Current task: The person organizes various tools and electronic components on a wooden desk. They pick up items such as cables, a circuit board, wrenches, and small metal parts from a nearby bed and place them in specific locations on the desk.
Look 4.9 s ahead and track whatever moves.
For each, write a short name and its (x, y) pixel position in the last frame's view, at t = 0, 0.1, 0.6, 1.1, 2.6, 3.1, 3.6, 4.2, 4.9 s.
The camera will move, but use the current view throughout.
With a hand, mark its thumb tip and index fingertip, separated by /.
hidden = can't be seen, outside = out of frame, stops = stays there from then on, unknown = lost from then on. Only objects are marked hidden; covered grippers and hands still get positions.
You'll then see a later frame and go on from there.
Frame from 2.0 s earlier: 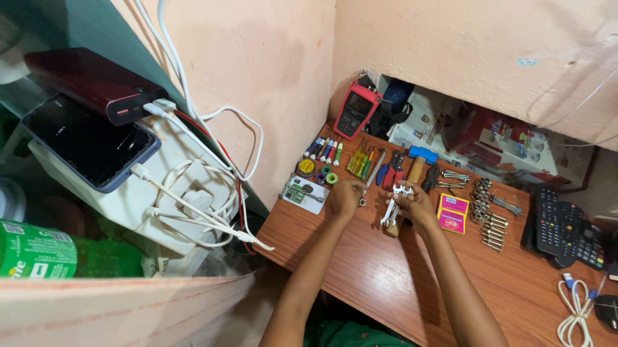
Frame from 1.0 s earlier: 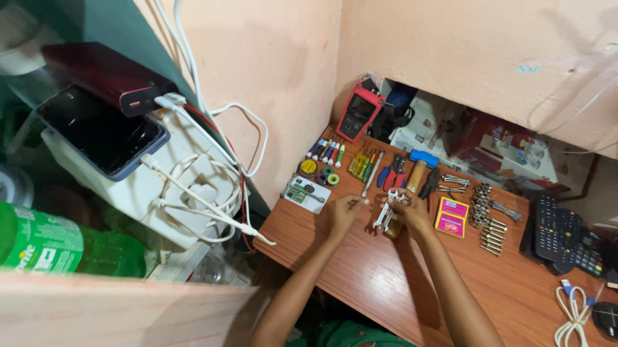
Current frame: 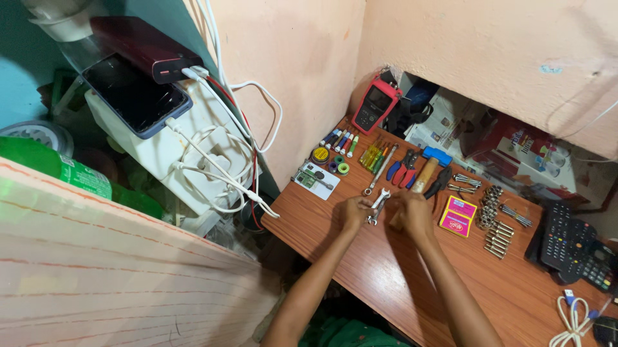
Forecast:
left hand: (375, 210)/(372, 205) (373, 209)/(371, 205) (373, 210)/(367, 209) (376, 210)/(372, 207) (376, 208)/(377, 203) (372, 218)/(366, 203) (359, 247)/(338, 222) outside unknown
right hand: (403, 204)/(396, 195) (391, 213)/(385, 207) (378, 224)/(379, 208) (376, 225)/(384, 208) (380, 226)/(386, 209) (376, 228)/(385, 205) (368, 248)/(383, 220) outside unknown

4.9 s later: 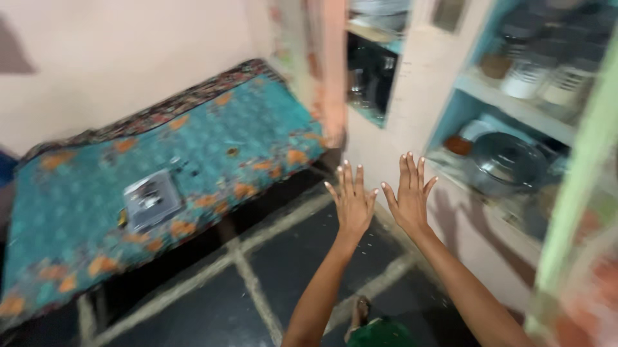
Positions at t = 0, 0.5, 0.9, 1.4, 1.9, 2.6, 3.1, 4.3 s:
black screwdriver bit strip: hidden hidden hidden hidden hidden (154, 204) (154, 204) (142, 171)
black screwdriver bit strip: hidden hidden hidden hidden hidden (149, 199) (149, 199) (138, 167)
black screwdriver bit strip: hidden hidden hidden hidden hidden (150, 197) (149, 197) (137, 163)
left hand: (377, 190)/(359, 166) (266, 161)/(247, 147) (199, 170)/(178, 160) (165, 180)/(148, 174) (167, 204)/(153, 201) (164, 210)/(159, 207) (163, 210)/(157, 208) (141, 170)/(139, 173)
right hand: (384, 185)/(405, 157) (273, 154)/(279, 131) (205, 163)/(203, 141) (170, 162)/(164, 142) (163, 174)/(157, 168) (153, 200)/(152, 193) (152, 200)/(150, 193) (137, 167)/(139, 168)

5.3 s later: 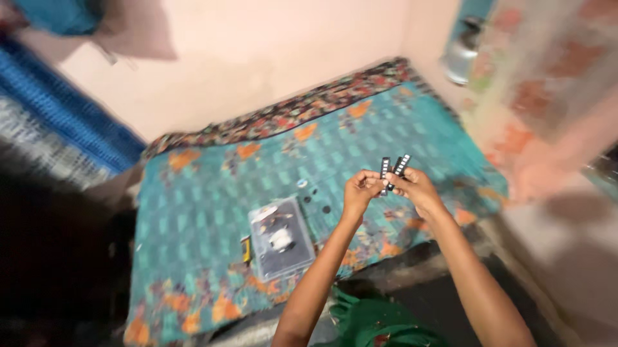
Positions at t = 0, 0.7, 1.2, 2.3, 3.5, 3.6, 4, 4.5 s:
black screwdriver bit strip: (383, 173) outside outside hidden hidden hidden hidden hidden
black screwdriver bit strip: (385, 173) outside outside hidden hidden hidden hidden hidden
black screwdriver bit strip: (399, 170) outside outside hidden hidden hidden hidden hidden
black screwdriver bit strip: (402, 169) outside outside hidden hidden hidden hidden hidden
left hand: (384, 182)/(381, 177) outside outside unknown
right hand: (390, 176)/(388, 177) outside outside unknown

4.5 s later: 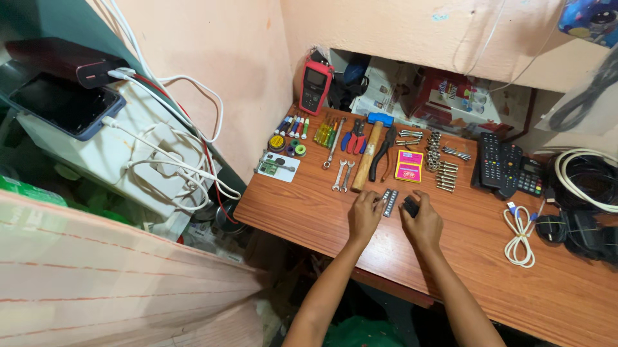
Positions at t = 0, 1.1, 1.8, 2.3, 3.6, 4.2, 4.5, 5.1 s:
black screwdriver bit strip: (409, 205) (423, 199) (410, 198) (409, 205) (398, 201) stops
black screwdriver bit strip: (413, 208) (427, 205) (420, 205) hidden hidden (420, 214) (417, 220) (406, 205)
right hand: (401, 204)/(416, 192) (420, 201)/(423, 195) (409, 200)/(415, 202) (411, 209)/(412, 201) (386, 215)/(399, 201) (423, 217)/(427, 191) (420, 222)/(422, 208) (407, 209)/(416, 193)

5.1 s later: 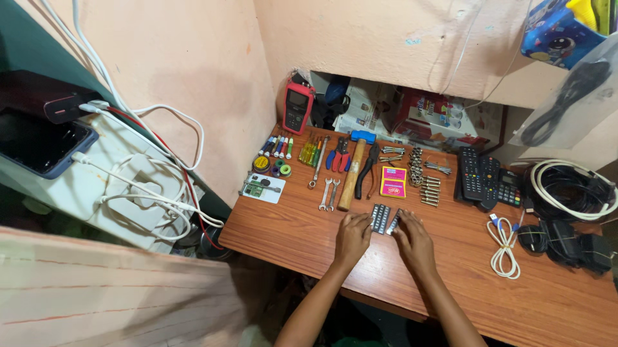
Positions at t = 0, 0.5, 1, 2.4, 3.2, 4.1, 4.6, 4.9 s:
left hand: (369, 227)/(371, 218) (373, 229)/(375, 219) (367, 227)/(373, 217) (363, 228)/(369, 220) (363, 290)/(342, 261) unknown
right hand: (395, 228)/(402, 211) (387, 232)/(390, 215) (386, 235)/(390, 214) (383, 237)/(382, 217) (378, 264)/(384, 235) outside unknown

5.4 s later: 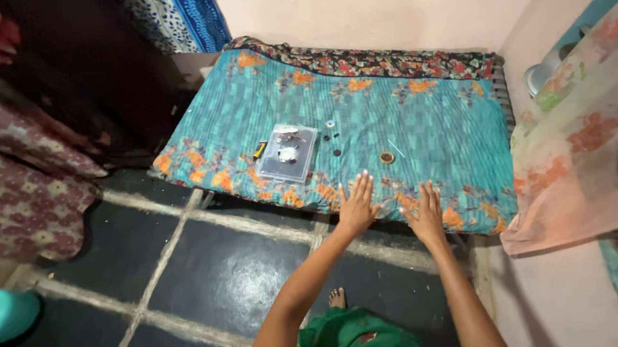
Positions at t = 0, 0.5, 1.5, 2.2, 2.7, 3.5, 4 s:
thin metal rod: hidden hidden (304, 128) (304, 128) (304, 128) (298, 115) (282, 144)
left hand: (381, 206)/(369, 177) (363, 167)/(351, 143) (307, 152)/(301, 144) (284, 148)/(284, 145) (287, 135)/(288, 134) (265, 147)/(264, 148) (277, 147)/(277, 148)
right hand: (402, 211)/(422, 184) (390, 170)/(404, 145) (323, 128)/(321, 126) (306, 140)/(306, 140) (303, 126)/(302, 126) (299, 118)/(300, 115) (285, 141)/(284, 142)

